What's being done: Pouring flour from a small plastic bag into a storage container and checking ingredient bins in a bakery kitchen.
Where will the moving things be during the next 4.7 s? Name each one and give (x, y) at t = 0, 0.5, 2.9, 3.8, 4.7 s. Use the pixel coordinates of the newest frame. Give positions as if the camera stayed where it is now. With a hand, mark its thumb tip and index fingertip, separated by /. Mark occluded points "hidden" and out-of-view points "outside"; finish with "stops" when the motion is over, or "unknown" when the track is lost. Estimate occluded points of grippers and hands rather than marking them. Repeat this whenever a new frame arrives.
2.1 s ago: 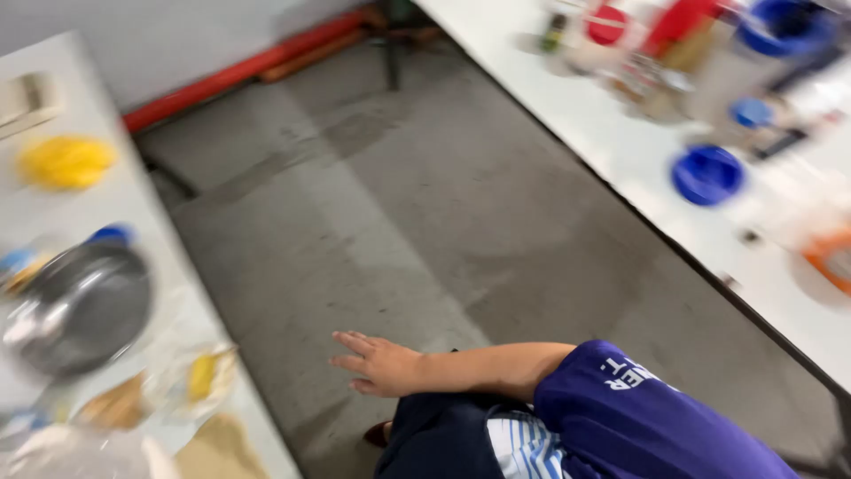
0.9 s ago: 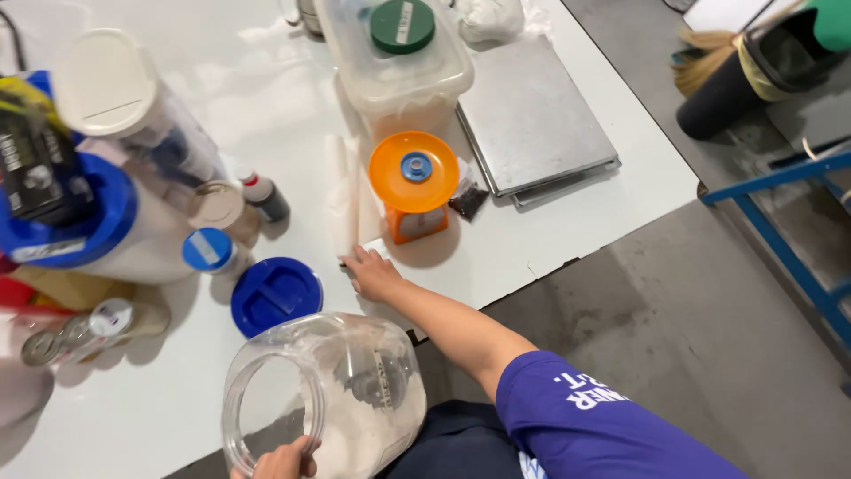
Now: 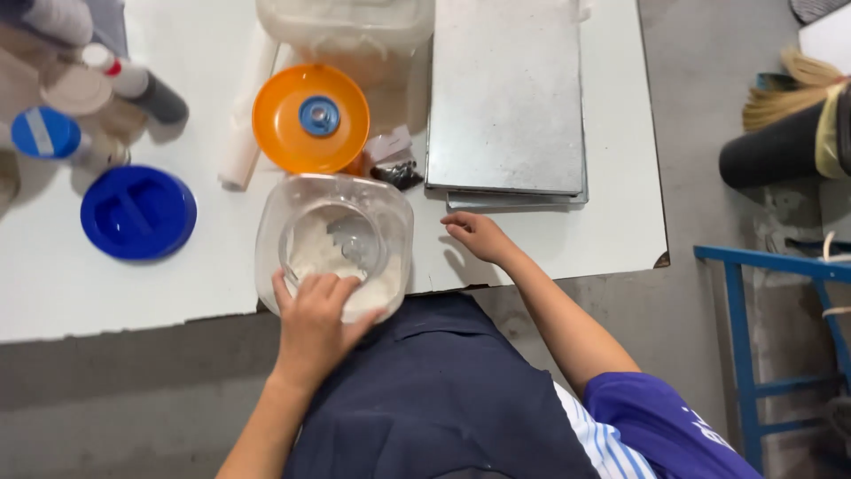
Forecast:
clear plastic flour jar: (334, 247) (302, 287) (348, 210) (312, 241) (312, 241)
small knotted plastic bag of flour: outside outside (653, 76) (491, 246) (483, 237)
left hand: (371, 312)/(355, 289) (240, 304)/(230, 314) (454, 246)/(433, 201) (471, 224)/(470, 213) (486, 236)/(488, 226)
right hand: (449, 232)/(444, 226) (441, 240)/(435, 234) outside (511, 215)/(496, 211) (493, 242)/(491, 224)

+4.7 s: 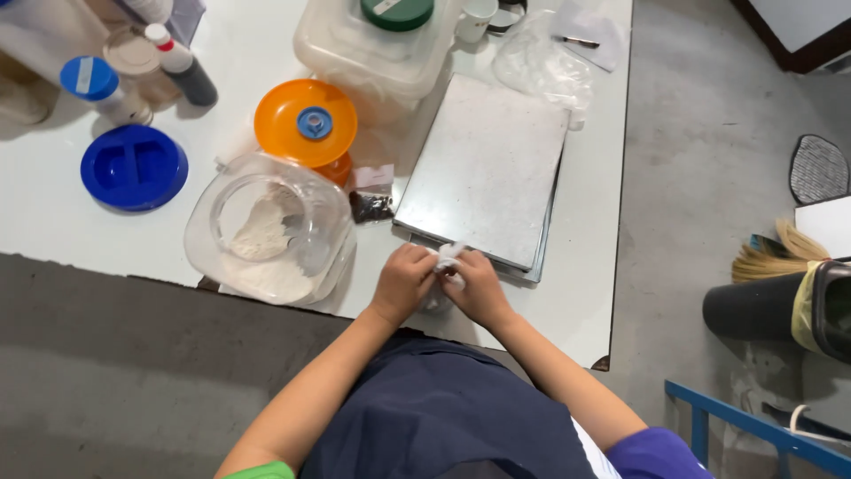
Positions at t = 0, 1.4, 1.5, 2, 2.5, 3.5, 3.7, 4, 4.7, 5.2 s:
small knotted plastic bag of flour: (440, 282) (422, 281) (424, 283) (431, 278) (432, 284) (437, 293) stops
left hand: (436, 275)/(439, 266) (419, 244)/(416, 252) (423, 245)/(421, 249) (436, 271)/(430, 258) (434, 271)/(427, 261) (431, 272)/(428, 263) (431, 275)/(430, 265) (431, 274)/(430, 264) (429, 283)/(431, 275) (431, 286)/(429, 281)
right hand: (444, 285)/(445, 267) (435, 271)/(438, 263) (426, 274)/(434, 254) (449, 268)/(452, 264) (442, 275)/(446, 272) (438, 274)/(440, 271) (437, 276)/(440, 274) stops

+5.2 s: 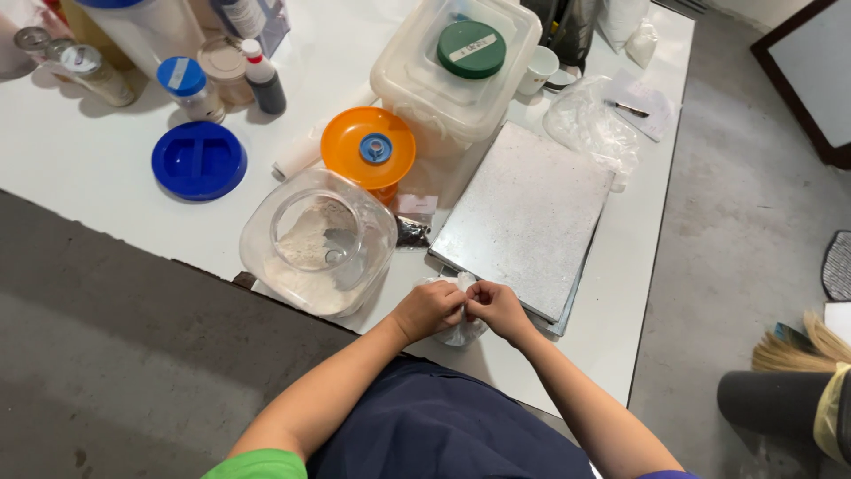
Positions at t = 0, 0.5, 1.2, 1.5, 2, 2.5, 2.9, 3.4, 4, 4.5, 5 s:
left hand: (459, 307)/(459, 302) (458, 299)/(457, 294) (462, 306)/(462, 298) (462, 300)/(462, 294) (464, 299)/(464, 292) (464, 300)/(467, 290) (465, 302)/(466, 291) (463, 299)/(469, 292) (467, 298)/(474, 290) (465, 298)/(466, 290) (464, 289)/(463, 282)

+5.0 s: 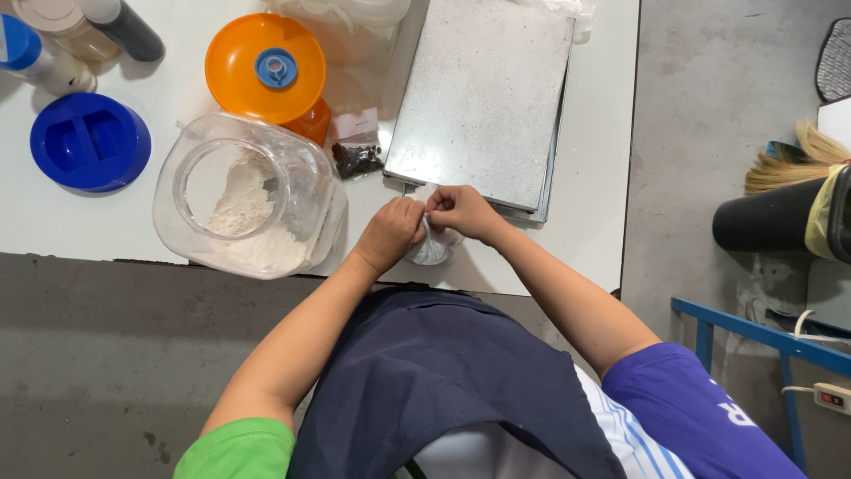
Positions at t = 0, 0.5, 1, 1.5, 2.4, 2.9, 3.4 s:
left hand: (421, 220)/(418, 213) (424, 225)/(418, 218) (424, 224)/(422, 216) (419, 224)/(416, 214) (212, 424)/(205, 426) outside outside
right hand: (431, 217)/(432, 216) (429, 223)/(437, 208) (429, 221)/(429, 200) (431, 215)/(426, 201) (140, 417)/(120, 429) outside outside

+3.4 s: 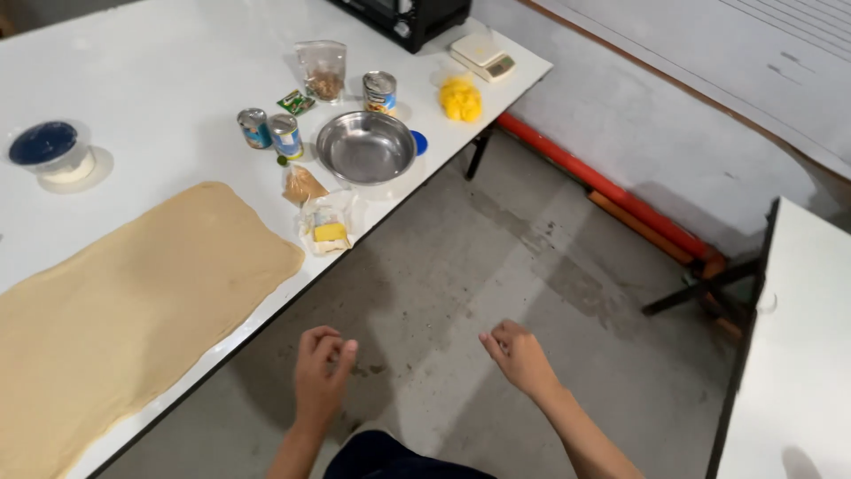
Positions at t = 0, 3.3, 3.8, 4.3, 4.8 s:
right hand: (480, 332)/(493, 342) (422, 75)/(420, 78) (416, 178)/(414, 178) (410, 400)/(417, 390) outside

